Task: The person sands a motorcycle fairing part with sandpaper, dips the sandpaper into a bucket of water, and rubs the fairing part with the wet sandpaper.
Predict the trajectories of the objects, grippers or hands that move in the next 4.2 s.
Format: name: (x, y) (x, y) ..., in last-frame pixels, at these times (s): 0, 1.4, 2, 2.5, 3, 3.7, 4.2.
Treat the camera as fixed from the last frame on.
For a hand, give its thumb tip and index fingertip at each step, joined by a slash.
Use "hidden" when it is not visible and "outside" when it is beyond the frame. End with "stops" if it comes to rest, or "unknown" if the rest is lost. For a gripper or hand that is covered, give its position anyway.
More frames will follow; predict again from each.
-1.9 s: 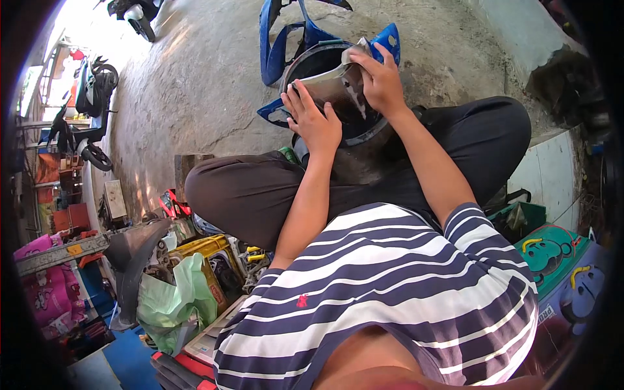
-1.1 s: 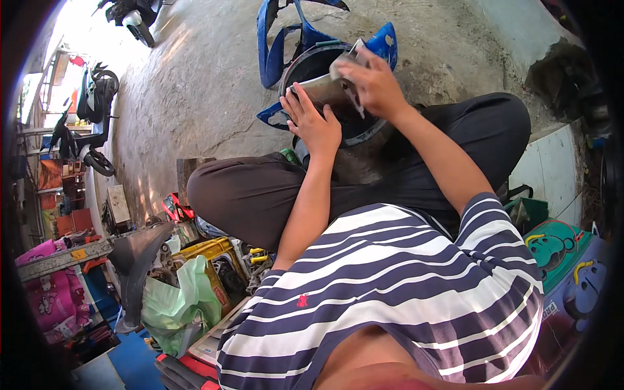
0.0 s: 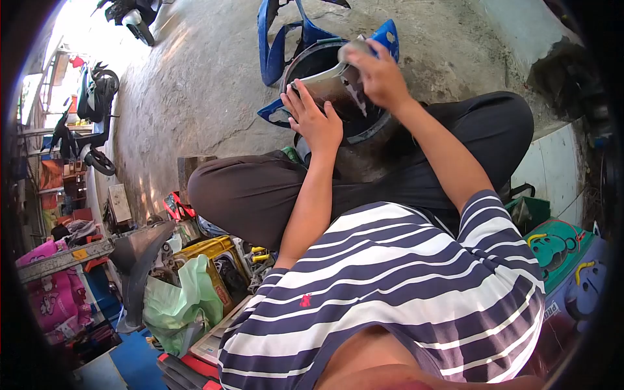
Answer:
small grey sandpaper piece: (351, 50) (337, 69) (339, 67) (351, 52) (349, 56) (342, 66) (351, 54)
right hand: (359, 71)/(347, 59) (350, 88)/(333, 77) (355, 81)/(340, 70) (360, 69)/(348, 58) (362, 70)/(348, 56) (352, 84)/(340, 74) (361, 73)/(347, 61)

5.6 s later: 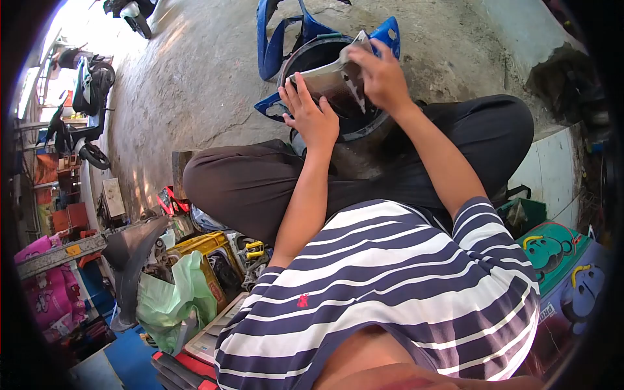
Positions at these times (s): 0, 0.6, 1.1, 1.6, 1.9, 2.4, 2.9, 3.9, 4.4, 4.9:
small grey sandpaper piece: (350, 51) (353, 48) (339, 64) (349, 50) (351, 49) (350, 50) (338, 63) (344, 55) (340, 61) (352, 46)
right hand: (362, 66)/(350, 53) (361, 66)/(350, 56) (355, 75)/(342, 64) (359, 67)/(348, 56) (359, 68)/(347, 56) (359, 69)/(347, 57) (351, 78)/(338, 68) (357, 68)/(346, 58) (354, 73)/(339, 62) (362, 61)/(351, 50)

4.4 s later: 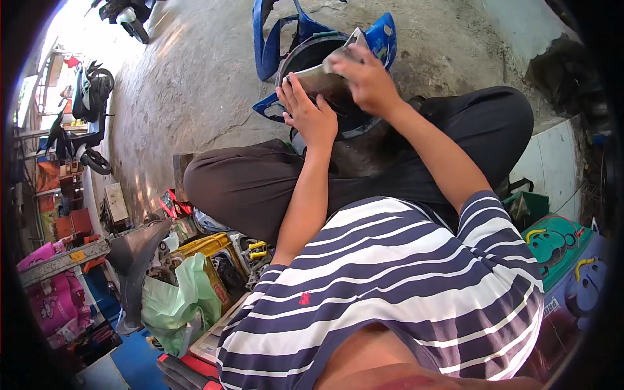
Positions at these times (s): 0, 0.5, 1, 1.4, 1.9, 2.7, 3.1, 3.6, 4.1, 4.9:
small grey sandpaper piece: (336, 58) (348, 43) (337, 56) (350, 41) (349, 40) (340, 54) (340, 56) (353, 39) (341, 54) (349, 42)
right hand: (351, 70)/(336, 60) (358, 58)/(347, 47) (361, 63)/(339, 54) (364, 53)/(347, 43) (363, 54)/(345, 45) (357, 66)/(336, 55) (359, 69)/(336, 57) (367, 57)/(345, 43) (360, 67)/(338, 56) (362, 61)/(343, 48)

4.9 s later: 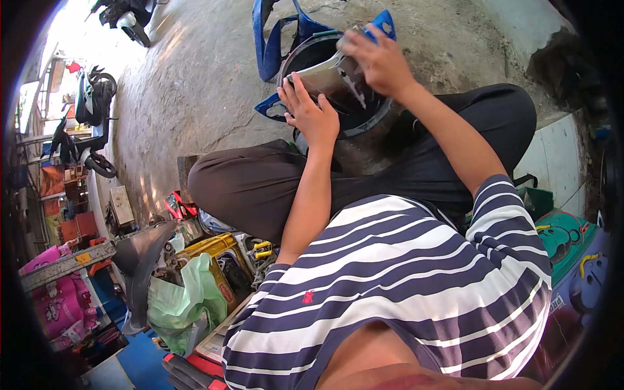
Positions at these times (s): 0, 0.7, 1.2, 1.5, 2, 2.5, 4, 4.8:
small grey sandpaper piece: (348, 41) (343, 52) (348, 45) (351, 39) (336, 55) (343, 46) (352, 37) (338, 54)
left hand: (321, 97)/(292, 74) (322, 97)/(293, 74) (309, 108)/(290, 71) (318, 109)/(292, 71) (312, 106)/(287, 71) (312, 106)/(288, 71) unknown
right hand: (362, 59)/(342, 47) (363, 66)/(339, 53) (360, 66)/(340, 51) (360, 62)/(339, 48) (350, 71)/(332, 58) (354, 65)/(335, 49) (358, 58)/(340, 42) (353, 68)/(334, 52)

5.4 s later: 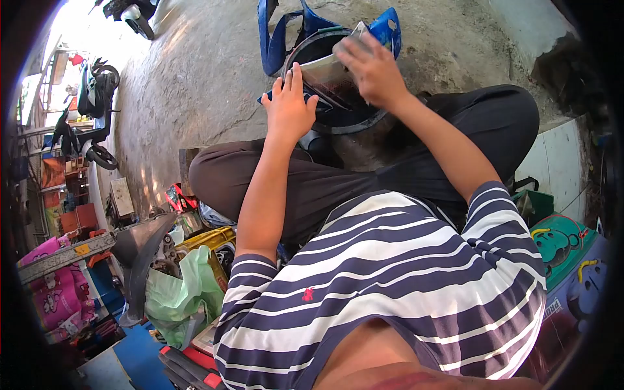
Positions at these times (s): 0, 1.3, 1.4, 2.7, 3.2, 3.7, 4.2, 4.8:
small grey sandpaper piece: (346, 47) (345, 48) (352, 40) (352, 39) (349, 39) (341, 50) (355, 36) (355, 37)

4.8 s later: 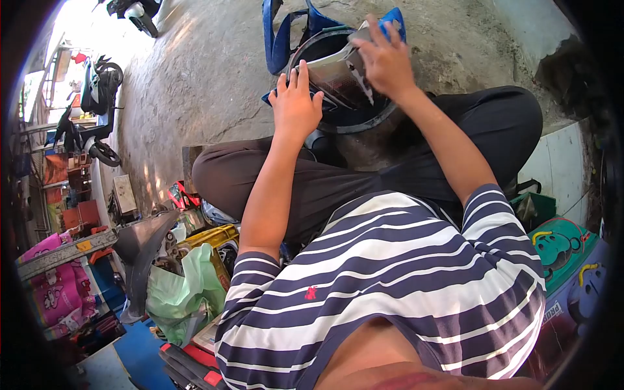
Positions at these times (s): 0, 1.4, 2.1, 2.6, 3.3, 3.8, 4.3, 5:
small grey sandpaper piece: (360, 36) (348, 50) (362, 38) (346, 52) (356, 41) (345, 53) (363, 37) (348, 51)
right hand: (361, 53)/(352, 42) (353, 65)/(344, 54) (360, 56)/(352, 45) (349, 66)/(340, 54) (357, 60)/(348, 47) (354, 64)/(344, 53) (361, 56)/(353, 43) (356, 63)/(347, 49)

